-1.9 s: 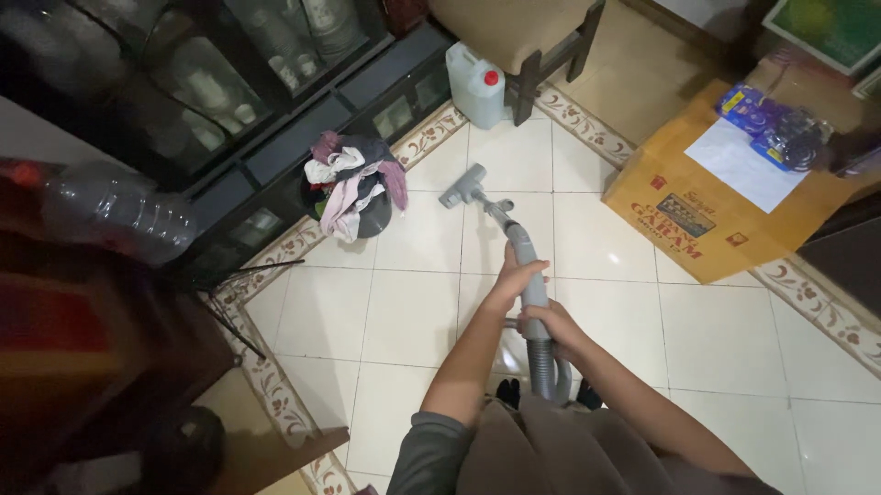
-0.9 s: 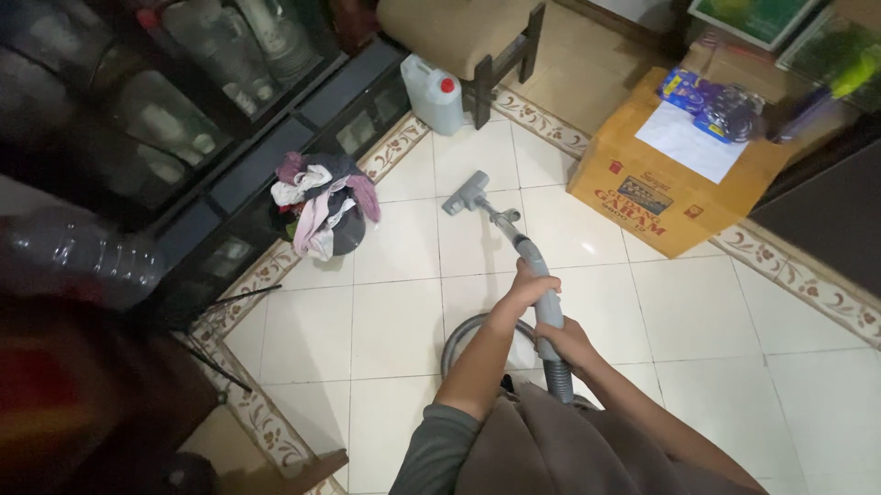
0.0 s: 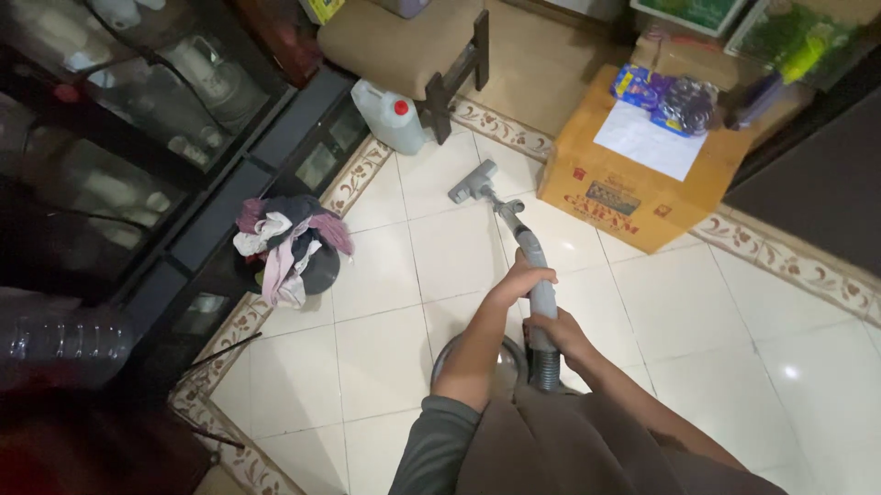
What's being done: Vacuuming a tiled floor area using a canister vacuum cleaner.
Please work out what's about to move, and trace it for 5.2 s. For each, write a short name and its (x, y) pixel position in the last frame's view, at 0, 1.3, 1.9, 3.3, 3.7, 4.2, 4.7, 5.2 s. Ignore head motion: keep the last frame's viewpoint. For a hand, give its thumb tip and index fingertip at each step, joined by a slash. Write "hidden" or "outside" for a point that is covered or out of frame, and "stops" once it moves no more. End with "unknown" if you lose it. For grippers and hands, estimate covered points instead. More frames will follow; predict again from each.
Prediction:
grey vacuum wand with floor nozzle and hose: (529, 245) (484, 233) (468, 298) (610, 303) (660, 294) (590, 307) (648, 293) (620, 278)
left hand: (555, 276)/(533, 249) (512, 250)/(473, 245) (500, 306)/(460, 310) (669, 315)/(600, 309) (707, 301)/(632, 292) (628, 316)/(574, 310) (692, 299)/(635, 289) (661, 291)/(609, 277)
right hand: (529, 318)/(526, 320) (510, 300)/(506, 302) (525, 383)/(518, 375) (701, 370)/(693, 370) (753, 370)/(733, 367) (661, 377)/(651, 373) (730, 363)/(712, 360) (689, 346)/(673, 347)

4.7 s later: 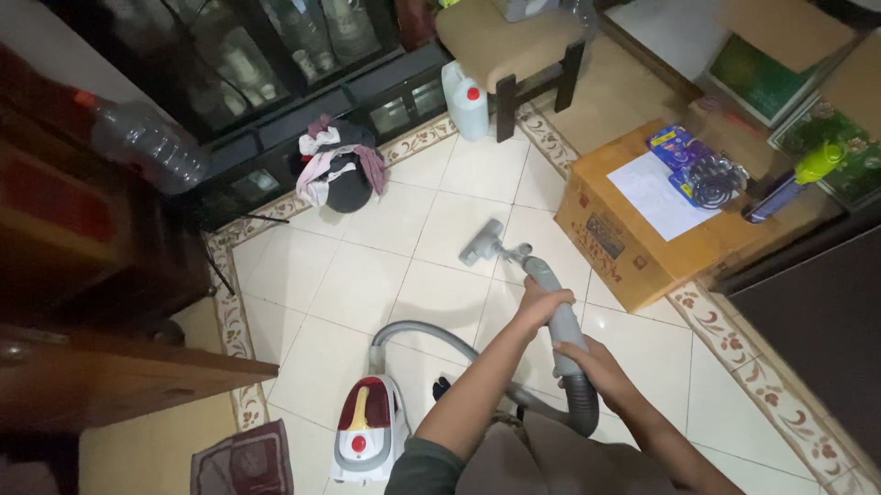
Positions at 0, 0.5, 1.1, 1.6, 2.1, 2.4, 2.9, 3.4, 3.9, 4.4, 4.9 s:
grey vacuum wand with floor nozzle and hose: (540, 272) (534, 260) (517, 267) (562, 265) (552, 269) (536, 265) (520, 269) (507, 282) (516, 258) (496, 274) (501, 244)
left hand: (571, 295)/(543, 277) (561, 288)/(536, 266) (550, 303)/(519, 288) (585, 294)/(579, 294) (576, 298)/(556, 282) (560, 292)/(538, 280) (544, 279)/(540, 281) (530, 299)/(510, 294) (542, 270)/(527, 263) (524, 293)/(499, 287) (524, 246)/(520, 248)
right hand: (559, 343)/(559, 349) (545, 326)/(543, 332) (533, 336)/(536, 342) (560, 337)/(559, 338) (553, 339)/(549, 343) (540, 340)/(539, 348) (544, 344)/(544, 350) (522, 359)/(524, 363) (539, 334)/(535, 328) (516, 355)/(513, 353) (533, 300)/(522, 305)

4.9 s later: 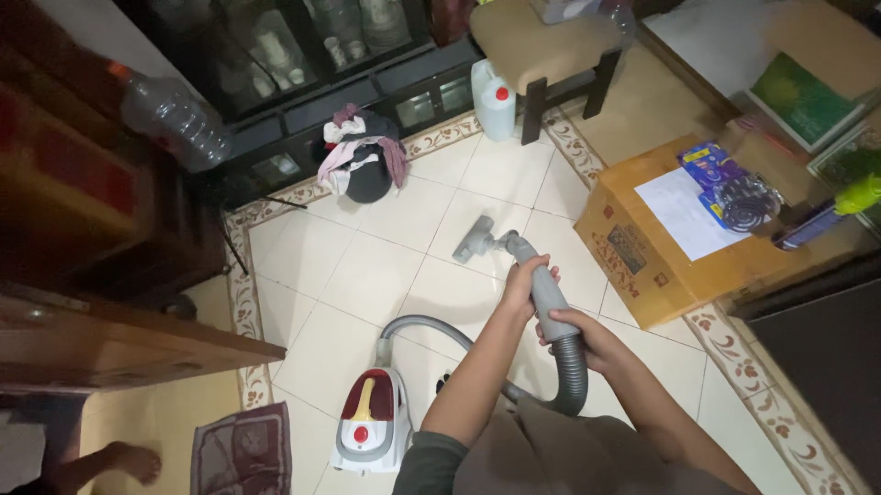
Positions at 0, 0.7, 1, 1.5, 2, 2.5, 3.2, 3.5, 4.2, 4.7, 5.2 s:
grey vacuum wand with floor nozzle and hose: (523, 253) (490, 272) (490, 265) (494, 255) (484, 271) (491, 284) (513, 279) (484, 273) (452, 281) (499, 284) (539, 280)
left hand: (546, 256)/(541, 257) (517, 286)/(494, 282) (515, 272)/(494, 272) (517, 255)/(495, 250) (513, 279)/(484, 271) (528, 300)/(490, 290) (545, 300)/(521, 284) (512, 295)/(493, 279) (482, 303)/(460, 288) (530, 309)/(505, 296) (561, 297)/(559, 302)
right hand: (554, 312)/(541, 315) (512, 347)/(519, 333) (515, 344)/(527, 313) (521, 325)/(527, 300) (509, 348)/(516, 325) (524, 371)/(531, 343) (533, 367)/(544, 347) (501, 357)/(510, 328) (475, 353)/(481, 352) (513, 360)/(518, 360) (539, 351)/(539, 353)

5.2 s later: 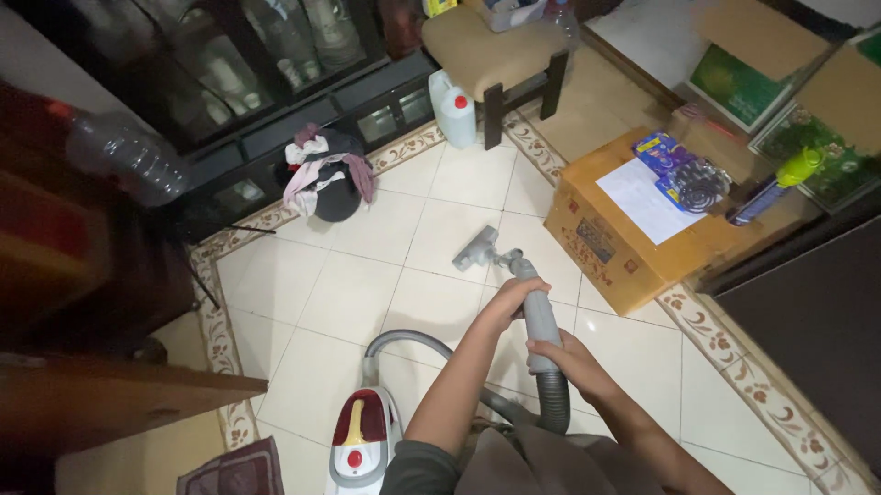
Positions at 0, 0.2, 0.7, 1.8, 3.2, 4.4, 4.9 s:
grey vacuum wand with floor nozzle and hose: (523, 271) (517, 270) (499, 271) (423, 256) (402, 232) (443, 258) (454, 285)
left hand: (546, 285)/(545, 290) (538, 282)/(534, 285) (520, 282)/(505, 282) (447, 263)/(426, 263) (425, 245)/(413, 236) (469, 265)/(461, 262) (482, 294)/(448, 289)
right hand: (531, 342)/(531, 343) (522, 337)/(520, 339) (516, 339)/(520, 343) (443, 313)/(441, 323) (406, 285)/(413, 296) (465, 325)/(470, 321) (483, 356)/(487, 351)

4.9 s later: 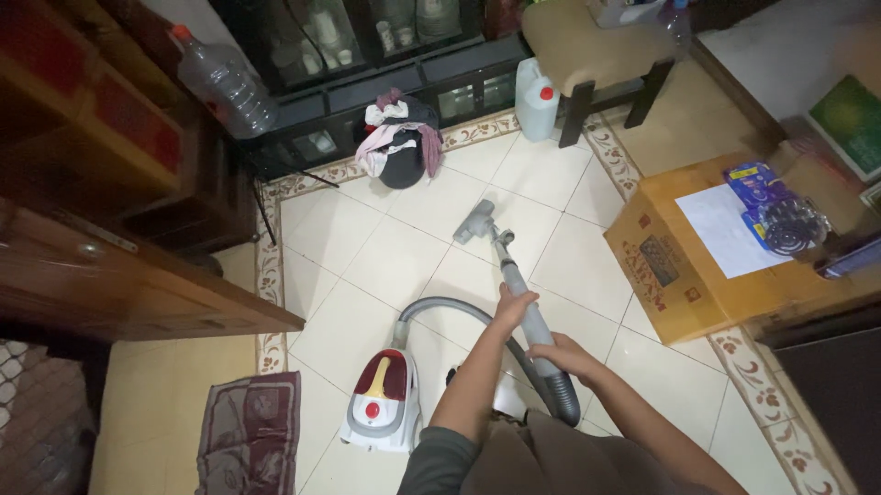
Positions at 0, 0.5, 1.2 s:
grey vacuum wand with floor nozzle and hose: (512, 276) (486, 251) (446, 220)
left hand: (537, 293)/(503, 280) (505, 257)/(471, 254) (465, 228)/(434, 232)
right hand: (528, 352)/(531, 349) (509, 318)/(511, 311) (466, 273)/(462, 282)

